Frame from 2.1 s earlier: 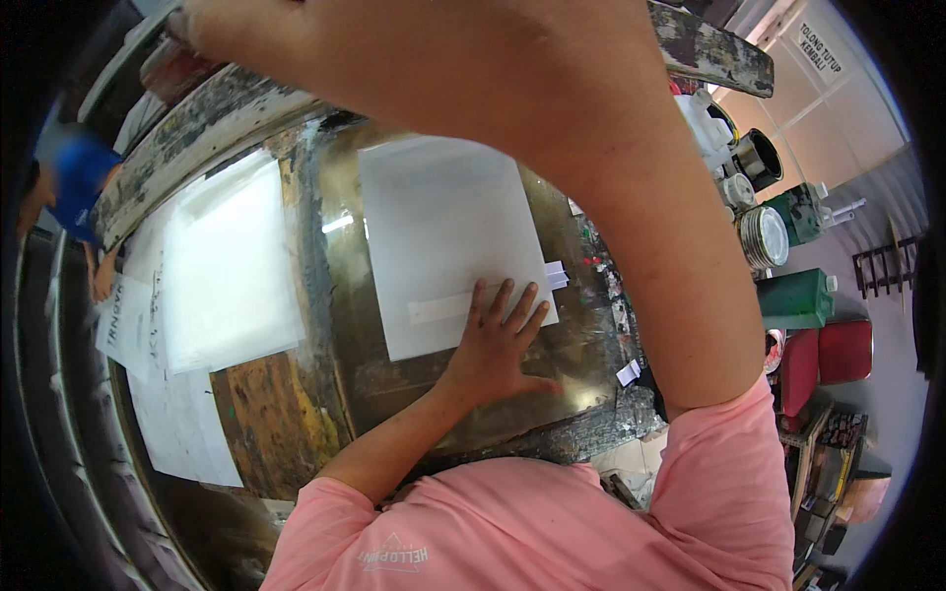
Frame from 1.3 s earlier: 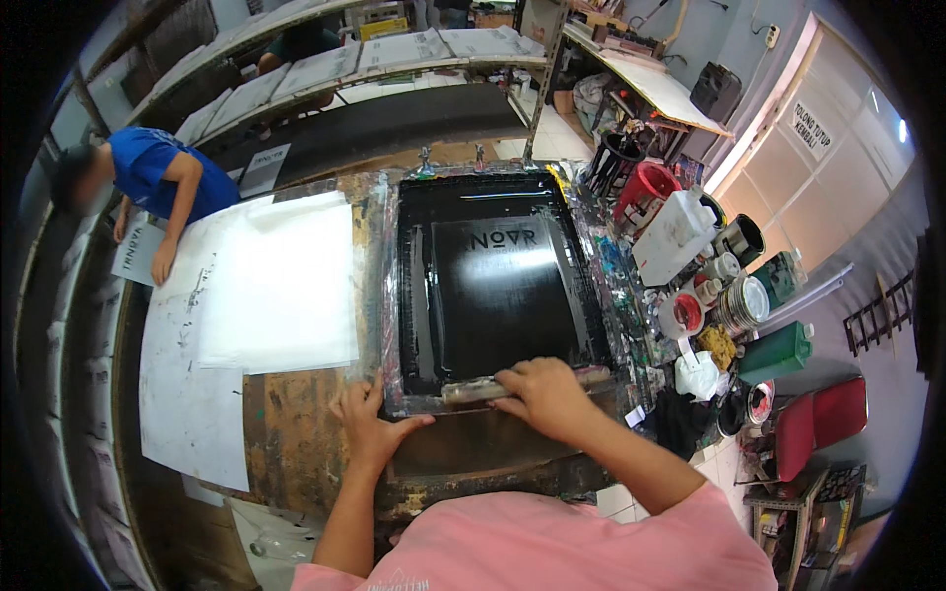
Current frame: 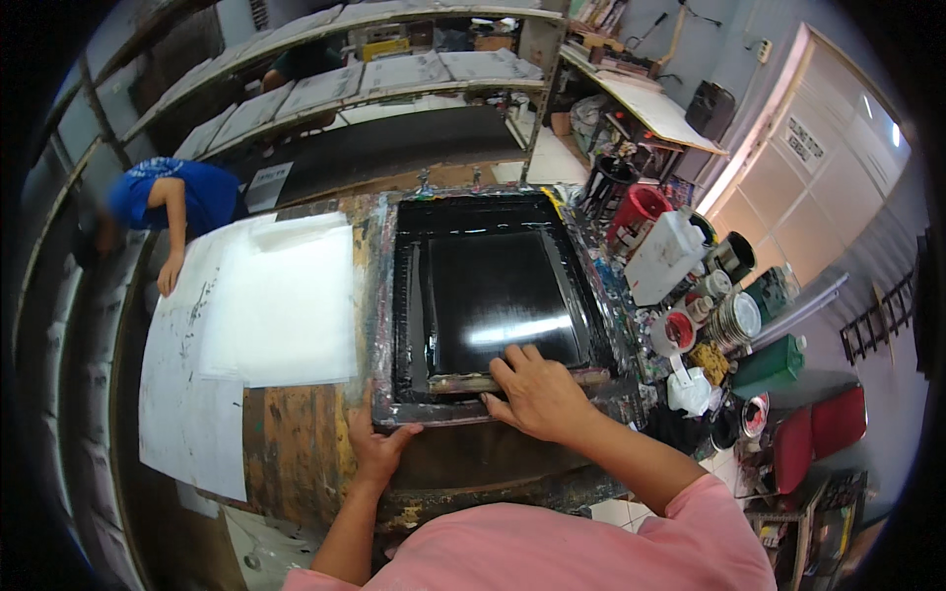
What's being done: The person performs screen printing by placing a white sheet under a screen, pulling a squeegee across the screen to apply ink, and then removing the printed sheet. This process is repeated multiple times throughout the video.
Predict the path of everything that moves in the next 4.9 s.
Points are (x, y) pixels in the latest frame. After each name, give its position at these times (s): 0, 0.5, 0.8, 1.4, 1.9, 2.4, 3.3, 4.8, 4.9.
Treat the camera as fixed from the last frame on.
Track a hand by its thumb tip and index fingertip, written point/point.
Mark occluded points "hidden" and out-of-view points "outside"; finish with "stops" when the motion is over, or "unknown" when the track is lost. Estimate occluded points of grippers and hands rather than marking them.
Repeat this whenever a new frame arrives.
screen printing frame: (495, 300) (473, 207) (476, 183) (467, 222) (480, 223) (513, 201) (496, 310) (486, 226) (487, 207)
wooden squeegee: (517, 381) (523, 160) (522, 136) (512, 176) (528, 179) (520, 167) (515, 408) (531, 183) (528, 160)
translucent white sheet: (496, 316) (496, 316) (494, 321) (325, 357) (229, 326) (229, 326) hidden hidden hidden
translucent white sheet: hidden hidden hidden (287, 271) (353, 323) (515, 306) hidden (500, 312) (500, 312)
left hand: (422, 423)/(369, 373) (409, 257)/(402, 254) (423, 249)/(416, 242) (225, 374)/(226, 380) (421, 417)/(401, 342) (561, 437)/(541, 362) (427, 450)/(381, 400) (373, 258)/(359, 246) (408, 248)/(404, 243)
right hand: (488, 393)/(501, 368) (471, 157)/(511, 159) (468, 129)/(513, 129) (480, 174)/(515, 160) (463, 181)/(501, 155) (460, 140)/(524, 178) (491, 426)/(490, 395) (477, 182)/(516, 176) (475, 156)/(517, 156)

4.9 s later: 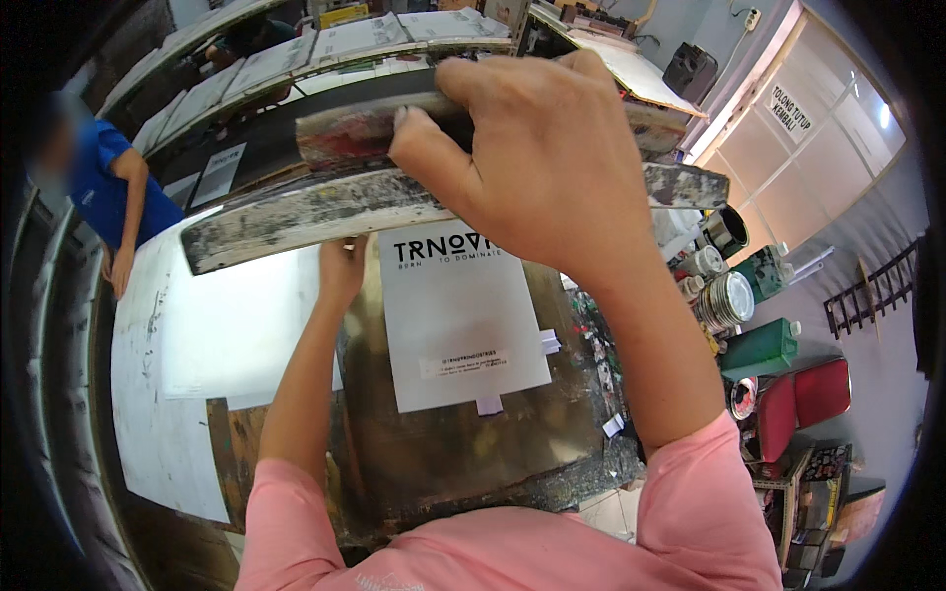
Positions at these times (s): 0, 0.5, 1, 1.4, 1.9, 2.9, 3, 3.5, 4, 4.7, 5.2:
screen printing frame: (436, 197) (405, 159) (421, 227) (436, 201) (440, 184) (447, 299) (448, 297) (461, 294) (453, 295) (458, 290) (428, 188)
wooden squeegee: (492, 129) (473, 90) (490, 157) (496, 135) (501, 118) (456, 244) (472, 297) (493, 401) (450, 236) (499, 386) (497, 123)
translucent white sheet: (463, 315) (417, 298) (222, 391) (208, 370) (208, 370) (208, 370) (208, 370) (208, 370) (208, 370) hidden hidden
translucent white sheet: (273, 318) (273, 318) (273, 318) (444, 309) (467, 313) hidden hidden hidden hidden hidden (464, 314)
left hand: (360, 230)/(356, 223) (292, 271)/(292, 280) (276, 398)/(232, 361) (524, 424)/(500, 345) (524, 402)/(486, 329) (409, 457)/(337, 399) (407, 455)/(338, 397) (401, 446)/(343, 399) (401, 462)/(339, 410) (395, 438)/(330, 388) (352, 239)/(338, 229)
right hand: (415, 128)/(477, 122) (422, 92)/(477, 88) (439, 160)/(480, 130) (408, 130)/(473, 126) (396, 85)/(466, 122) (437, 262)/(439, 239) (452, 317)/(451, 289) (471, 418)/(468, 388) (428, 252)/(433, 231) (467, 400)/(485, 371) (445, 116)/(499, 118)

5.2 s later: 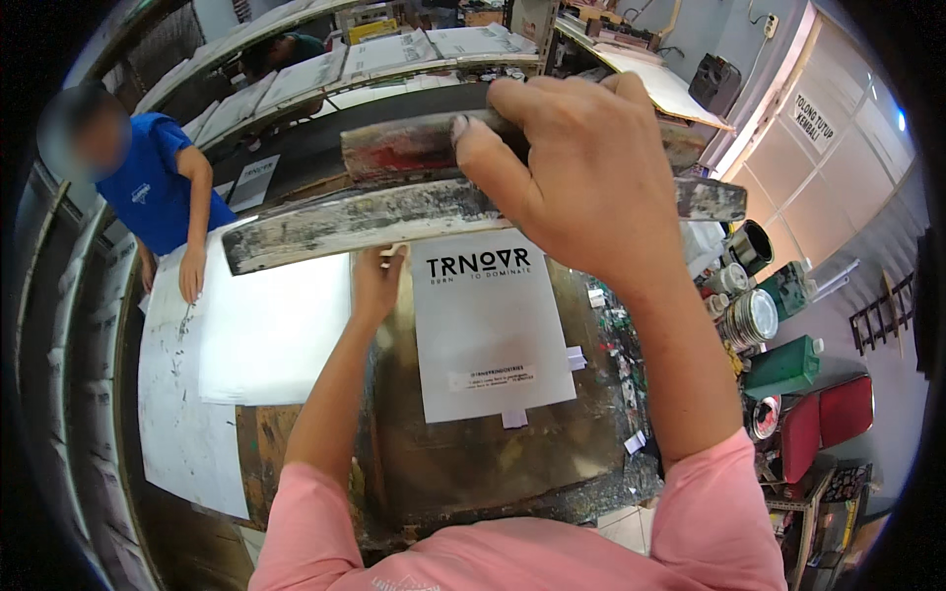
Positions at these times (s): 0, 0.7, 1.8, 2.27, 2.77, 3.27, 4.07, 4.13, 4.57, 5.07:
screen printing frame: (458, 204) (451, 230) (522, 207) (480, 235) (488, 300) (483, 306) (491, 304) (489, 291) (460, 167) (466, 180)
wooden squeegee: (522, 143) (526, 165) (523, 166) (532, 178) (523, 410) (483, 248) (532, 372) (537, 326) (519, 106) (520, 121)
translucent white sheet: (491, 322) (365, 365) (358, 334) (358, 334) (358, 334) hidden hidden hidden hidden hidden
translucent white sheet: hidden hidden (493, 333) (491, 321) (491, 321) (491, 321) (491, 321) (491, 321) (491, 321) (455, 320)
translucent white sheet: hidden hidden (420, 319) (364, 362) stops
left hand: (385, 248)/(372, 238) (260, 356)/(264, 361) (578, 448)/(558, 368) (493, 389)/(445, 331) (426, 444)/(370, 400) (427, 464)/(367, 413) (404, 421)/(335, 372) (372, 393)/(309, 345) (407, 239)/(401, 222) (330, 263)/(330, 270)
right hand: (473, 137)/(523, 138) (478, 168)/(526, 153) (453, 130)/(526, 170) (460, 169)/(510, 127) (499, 432)/(503, 402) (458, 264)/(469, 246) (493, 395)/(512, 363) (490, 343)/(514, 311) (457, 97)/(511, 97) (446, 109)/(506, 111)

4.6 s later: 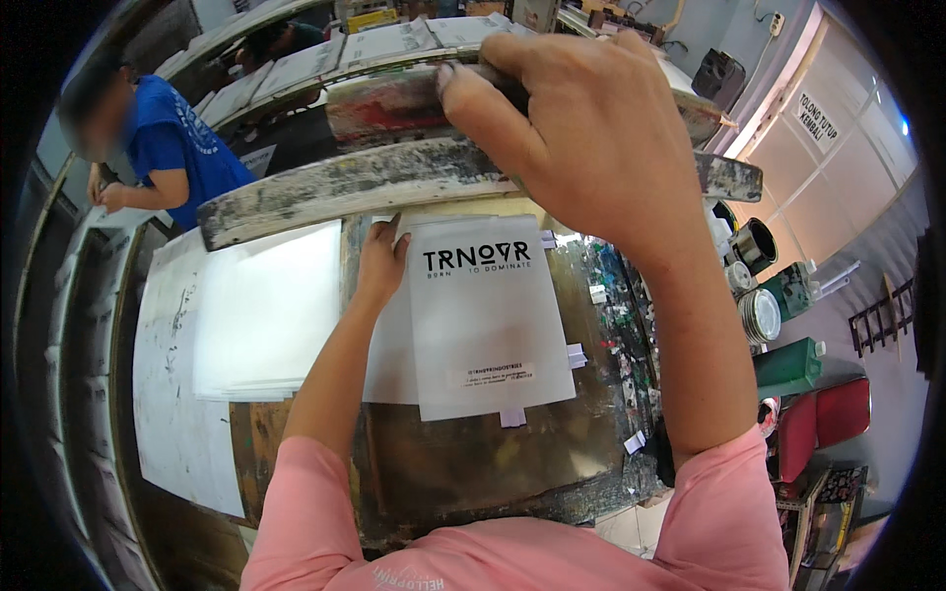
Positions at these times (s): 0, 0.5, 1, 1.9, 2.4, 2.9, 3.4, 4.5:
screen printing frame: (458, 167) (465, 181) (477, 241) (517, 190) (495, 198) (488, 302) stops
wooden squeegee: (525, 100) (525, 117) (540, 182) (533, 137) (526, 143) (537, 319) (510, 387) (533, 395)
translucent white sheet: (488, 315) (452, 321) (267, 374) (267, 374) (267, 374) hidden hidden hidden
translucent white sheet: (393, 332) (393, 332) (393, 332) (506, 334) (499, 326) (496, 421) hidden hidden
left hand: (403, 237)/(397, 220) (324, 262)/(324, 268) (379, 379)/(378, 347) (529, 382)/(530, 350) (539, 427)/(522, 365) (377, 406)/(312, 329) (422, 463)/(371, 412) (399, 433)/(333, 379)
right hand: (456, 90)/(515, 90) (443, 102)/(510, 105) (453, 173)/(508, 136) (436, 89)/(538, 181) (426, 101)/(518, 165) (485, 347)/(503, 282) (490, 407)/(483, 372) (489, 421)/(503, 383)

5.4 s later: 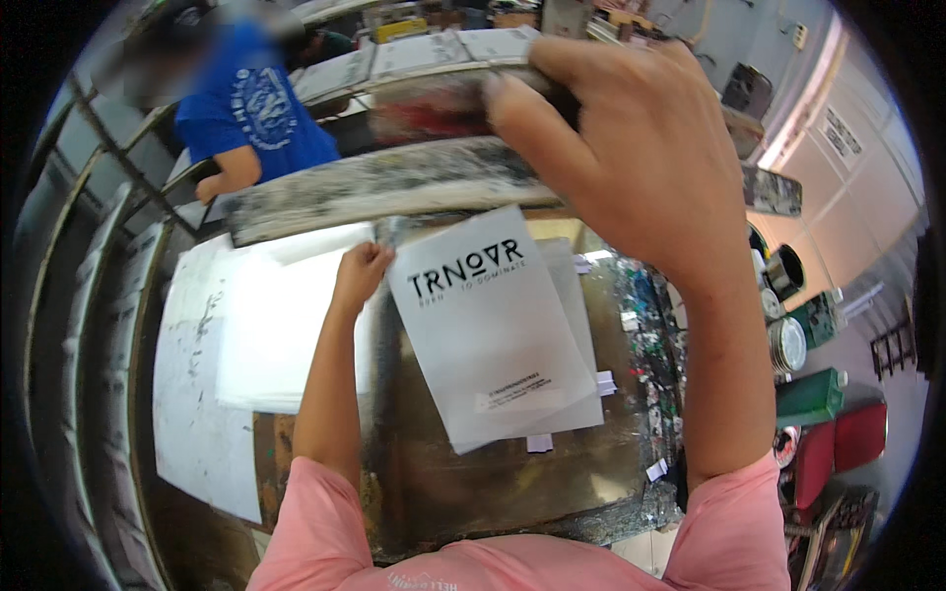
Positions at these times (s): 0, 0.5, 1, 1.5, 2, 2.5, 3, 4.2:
screen printing frame: (495, 170) (496, 254) (520, 267) (559, 220) (523, 329) (514, 327) (515, 330) (509, 214)
wooden squeegee: (566, 108) (577, 193) (588, 214) (577, 170) (574, 361) (538, 407) (517, 232) (569, 147)
translucent white sheet: (488, 328) (291, 369) (216, 316) (216, 316) (216, 316) hidden hidden hidden
translucent white sheet: hidden hidden (431, 338) (521, 347) (523, 458) hidden hidden (523, 342)
left hand: (392, 250)/(386, 259) (211, 384)/(195, 390) (512, 453)/(495, 373) (593, 478)/(583, 396) (411, 437)/(348, 357) (447, 480)/(393, 423) (449, 492)/(385, 421) (445, 255)/(434, 241)
right hand: (504, 105)/(567, 110) (530, 208)/(568, 170) (498, 197)/(553, 153) (491, 147)/(556, 147) (512, 384)/(539, 324) (515, 426)/(515, 392) (484, 245)/(501, 232) (498, 137)/(558, 135)

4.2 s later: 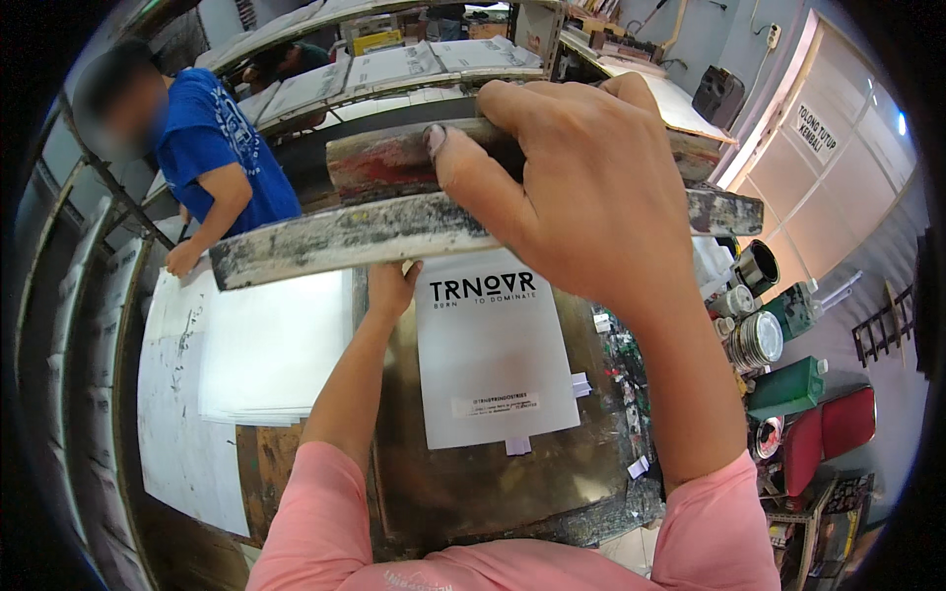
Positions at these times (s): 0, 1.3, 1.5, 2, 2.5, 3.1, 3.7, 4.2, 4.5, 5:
screen printing frame: (466, 222) (490, 282) (536, 260) (494, 280) (490, 332) (490, 334) (493, 338) (473, 221) (475, 208) (453, 260)
wooden squeegee: (522, 155) (543, 218) (536, 211) (536, 221) (521, 446) (484, 240) (524, 431) (524, 162) (521, 138) (513, 192)
translucent white sheet: (495, 347) (274, 420) (274, 420) (274, 420) (274, 420) hidden hidden hidden hidden hidden
translucent white sheet: (273, 343) (468, 360) (497, 366) (495, 352) (495, 352) (495, 352) (495, 352) (495, 352) (492, 345) (345, 401)
left hand: (418, 266)/(407, 252) (550, 467)/(528, 390) (581, 469)/(556, 390) (471, 402)/(424, 357) (427, 482)/(375, 430) (430, 497)/(367, 434) (418, 471)/(356, 412) (405, 265)/(397, 257) (406, 263)/(402, 261) (235, 413)/(241, 417)
right hand: (453, 150)/(512, 145) (439, 222)/(512, 218) (416, 178)/(514, 207) (431, 222)/(496, 173) (493, 466)/(494, 434) (453, 252)/(468, 240) (491, 452)/(508, 421) (455, 154)/(516, 152) (443, 125)/(507, 124) (459, 198)/(527, 186)

